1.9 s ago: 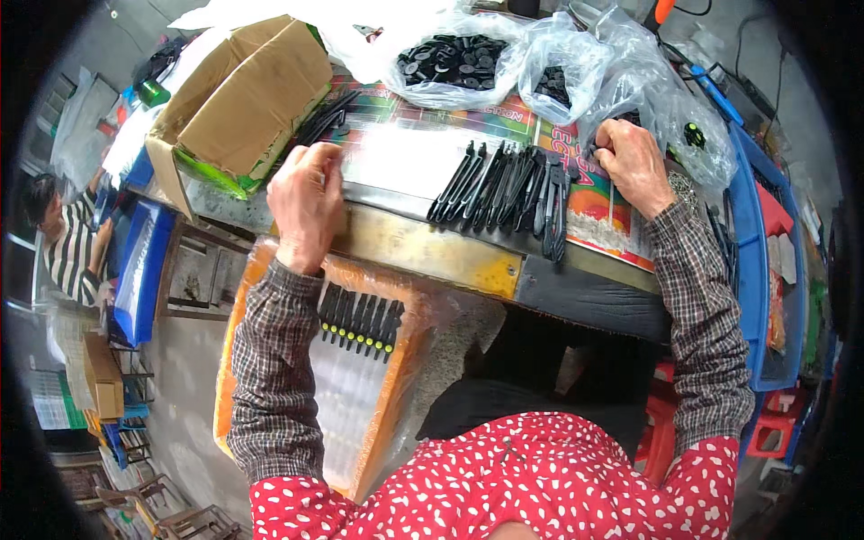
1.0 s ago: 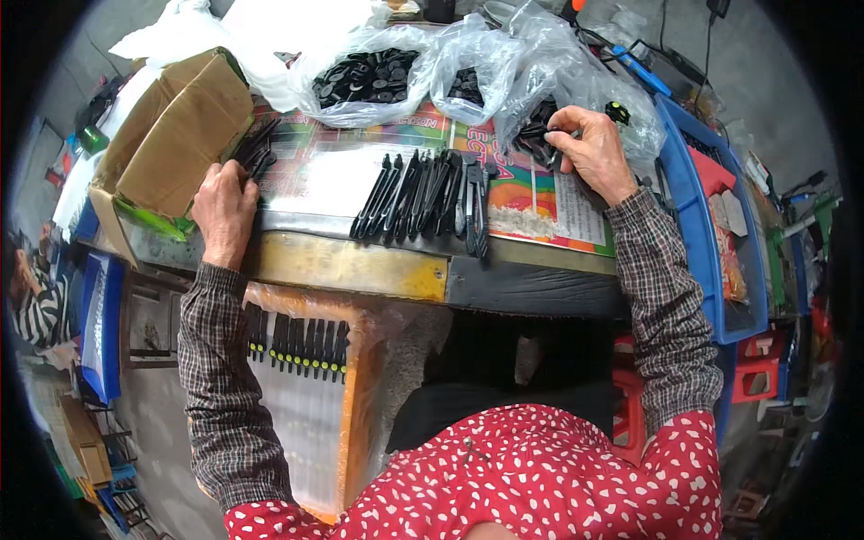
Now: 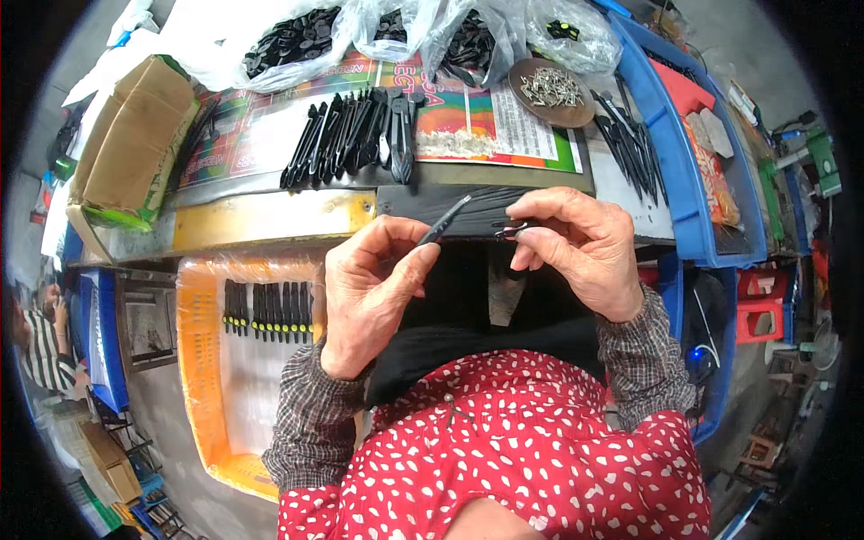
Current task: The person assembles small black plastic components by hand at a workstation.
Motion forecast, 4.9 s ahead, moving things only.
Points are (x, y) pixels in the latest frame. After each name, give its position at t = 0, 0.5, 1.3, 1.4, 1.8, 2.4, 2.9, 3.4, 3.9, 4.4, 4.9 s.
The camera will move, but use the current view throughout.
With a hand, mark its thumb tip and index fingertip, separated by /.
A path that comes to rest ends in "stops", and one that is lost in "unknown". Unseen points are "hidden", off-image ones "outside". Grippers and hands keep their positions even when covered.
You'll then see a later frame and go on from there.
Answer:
long black plastic stem: (435, 231) (471, 271) (473, 280) (473, 280) (480, 277) (475, 279) (473, 282) (467, 287) (429, 279) (401, 262) (246, 138)
small black plastic clip: (513, 231) (531, 244) (507, 267) (507, 268) (506, 270) (503, 273) (501, 274) (495, 280) (477, 274) (462, 264) (260, 187)
left hand: (432, 249)/(430, 235) (473, 279)/(471, 264) (464, 290)/(473, 270) (464, 291)/(473, 271) (465, 290)/(475, 271) (469, 288)/(473, 272) (467, 290)/(472, 275) (466, 293)/(467, 280) (439, 288)/(437, 269) (406, 268)/(407, 252) (258, 136)/(249, 106)
right hand: (524, 237)/(515, 214) (537, 254)/(532, 234) (514, 274)/(504, 261) (513, 273)/(502, 261) (512, 275)/(505, 266) (510, 275)/(504, 269) (503, 280)/(497, 271) (489, 287)/(487, 271) (476, 288)/(481, 270) (456, 280)/(455, 262) (479, 238)/(478, 211)

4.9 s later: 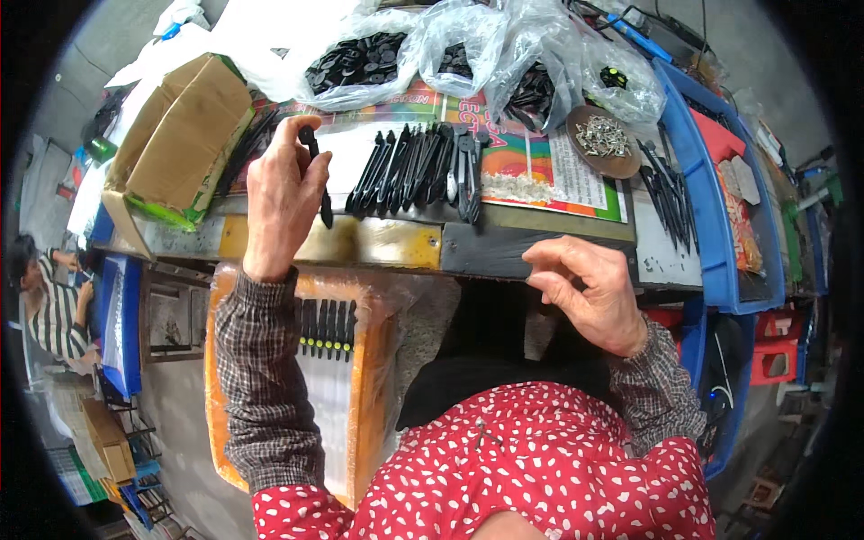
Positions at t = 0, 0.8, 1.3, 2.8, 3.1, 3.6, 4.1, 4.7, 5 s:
long black plastic stem: (313, 157) (357, 163) stops
small black plastic clip: (325, 208) (340, 199) stops
long black plastic stem: hidden hidden (237, 150) (522, 285) (521, 308) (528, 313) (527, 312) (523, 318) (520, 320)
small black plastic clip: hidden hidden (526, 114) (544, 304) (566, 292) (552, 303) (546, 304) (543, 311) (541, 313)
left hand: (324, 156)/(317, 125) (273, 174)/(274, 162) (237, 173)/(233, 165) (518, 303)/(515, 291) (517, 320)/(518, 309) (509, 322)/(519, 310) (507, 320)/(518, 308) (506, 326)/(513, 315) (502, 328)/(509, 317)
right hand: (535, 279)/(536, 254) (526, 123)/(540, 117) (535, 121)/(538, 114) (553, 316)/(553, 297) (570, 302)/(573, 282) (562, 309)/(556, 296) (556, 308)/(551, 297) (554, 314)/(548, 307) (553, 316)/(547, 310)

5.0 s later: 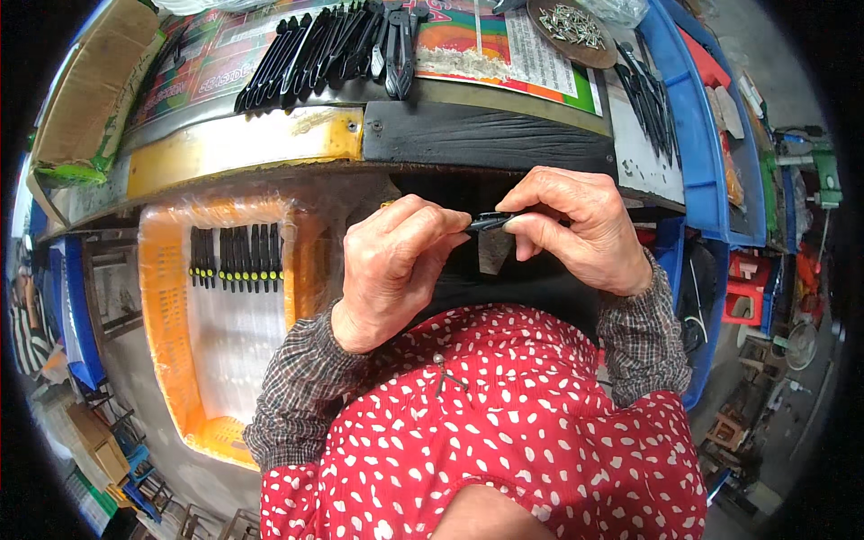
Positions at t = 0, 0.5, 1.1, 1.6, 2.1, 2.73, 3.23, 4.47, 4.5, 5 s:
long black plastic stem: (473, 227) (473, 226) (466, 222) (451, 229) (397, 216) (216, 35) hidden hidden hidden hidden
small black plastic clip: (499, 217) (499, 218) (502, 215) (488, 226) (471, 218) (236, 98) hidden hidden hidden hidden
long black plastic stem: hidden hidden hidden hidden hidden hidden hidden (150, 87) (152, 85) (386, 149)
small black plastic clip: hidden hidden hidden hidden hidden hidden hidden (491, 35) (495, 38) (516, 162)
left hand: (449, 238)/(457, 224) (450, 237)/(462, 222) (453, 231)/(458, 216) (452, 241)/(448, 221) (431, 226)/(429, 208) (236, 39)/(229, 15) (277, 41)/(274, 28) (144, 107)/(141, 97) (146, 107)/(143, 97) (358, 175)/(370, 165)
right hand: (515, 222)/(507, 214) (513, 225)/(505, 215) (509, 224)/(501, 209) (490, 236)/(493, 219) (466, 231)/(471, 215) (512, 123)/(514, 103) outside (487, 43)/(490, 32) (491, 49)/(493, 37) (517, 171)/(508, 146)

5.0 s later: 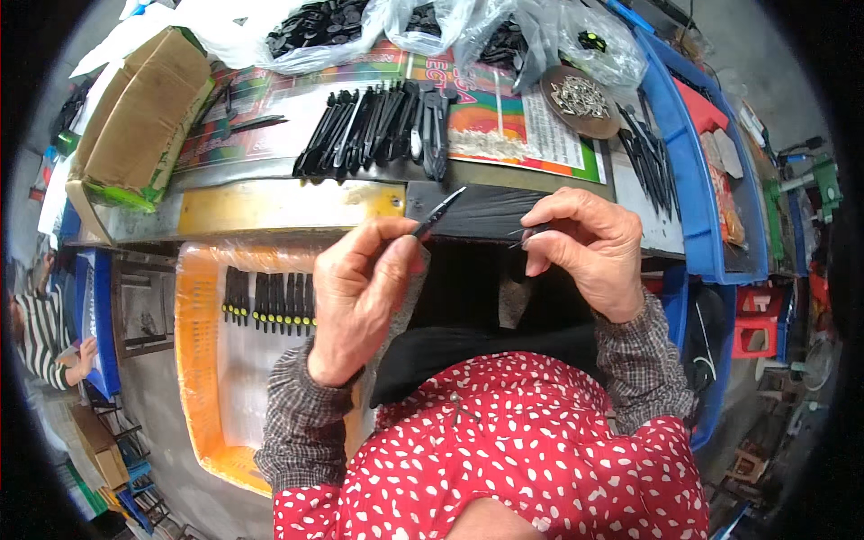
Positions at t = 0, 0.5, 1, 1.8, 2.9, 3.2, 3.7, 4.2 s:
long black plastic stem: (429, 221) (498, 252) (490, 264) (490, 280) (488, 281) (487, 282) (434, 275) (304, 112)
small black plastic clip: (532, 234) (510, 275) (525, 267) (517, 268) (516, 273) (516, 274) (501, 270) (327, 173)
left hand: (407, 242)/(416, 233) (483, 272)/(492, 259) (474, 276)/(477, 269) (471, 289)/(481, 273) (475, 289)/(479, 277) (478, 290)/(482, 278) (452, 285)/(451, 263) (321, 117)/(313, 95)
right hand: (532, 241)/(526, 221) (511, 287)/(508, 267) (537, 275)/(536, 257) (526, 274)/(522, 263) (521, 281)/(516, 267) (509, 287)/(507, 268) (495, 282)/(496, 267) (509, 252)/(508, 225)

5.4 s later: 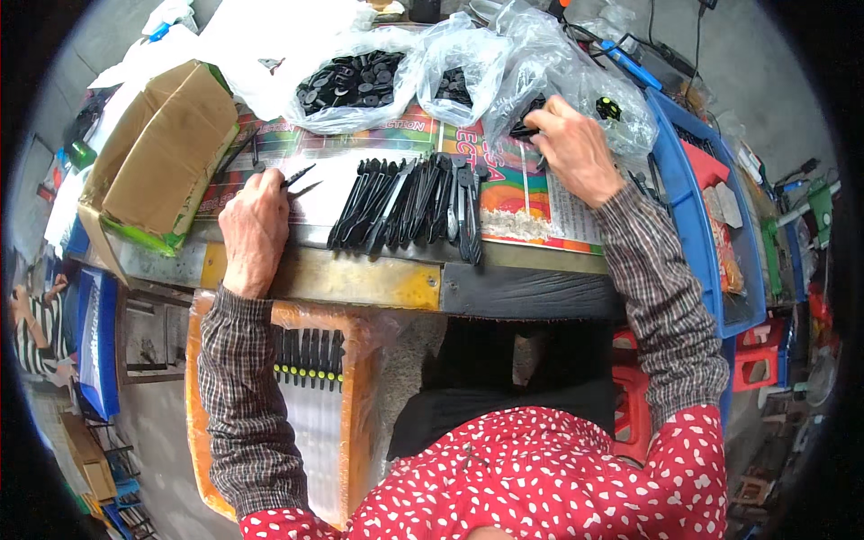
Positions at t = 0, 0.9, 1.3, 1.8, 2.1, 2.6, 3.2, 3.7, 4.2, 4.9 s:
long black plastic stem: (293, 178) (346, 226) (376, 236) (385, 251) (443, 280) (503, 324) (525, 347) (520, 348) stops
small black plastic clip: hidden (532, 121) (533, 114) (542, 116) (552, 211) (561, 311) (553, 334) (543, 339) stops
left hand: (277, 192)/(276, 185) (340, 249)/(337, 233) (367, 265)/(363, 248) (380, 278)/(374, 261) (431, 303)/(431, 289) (490, 338)/(493, 325) (503, 358)/(516, 343) (501, 357)/(515, 343) stops
right hand: (537, 133)/(537, 130) (539, 129)/(537, 114) (539, 123)/(533, 109) (540, 124)/(540, 114) (556, 216)/(549, 204) (565, 320)/(559, 300) (558, 339)/(556, 326) (550, 345)/(541, 330) (546, 346)/(538, 336) (544, 348)/(539, 341)

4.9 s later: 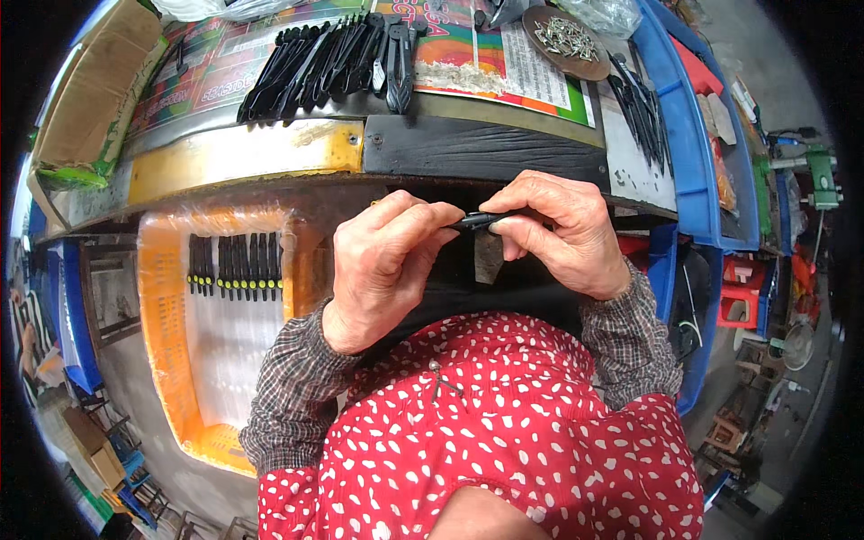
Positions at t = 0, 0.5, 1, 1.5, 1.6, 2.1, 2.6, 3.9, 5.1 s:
long black plastic stem: (462, 224) (455, 226) (394, 220) (286, 68) (280, 34) hidden hidden hidden hidden
small black plastic clip: (491, 217) (487, 220) (471, 216) (376, 101) (340, 82) hidden hidden hidden hidden
long black plastic stem: hidden hidden hidden hidden hidden hidden (147, 57) (206, 57) (489, 212)
small black plastic clip: (479, 20) (479, 20) (479, 20) (479, 20) (479, 20) (477, 18) (478, 18) (515, 100) (523, 198)
left hand: (439, 231)/(454, 214) (442, 237)/(452, 219) (425, 230)/(414, 207) (311, 59)/(305, 55) (308, 31)/(292, 17) (339, 33)/outside (202, 81)/(203, 72) (213, 76)/(209, 62) (457, 234)/(469, 208)
right hand: (501, 223)/(493, 213) (480, 233)/(482, 211) (466, 233)/(467, 207) (465, 175)/(468, 141) (490, 139)/(491, 115) (499, 17)/(492, 16) (490, 14)/(484, 11) (514, 114)/(516, 95) (528, 211)/(529, 188)

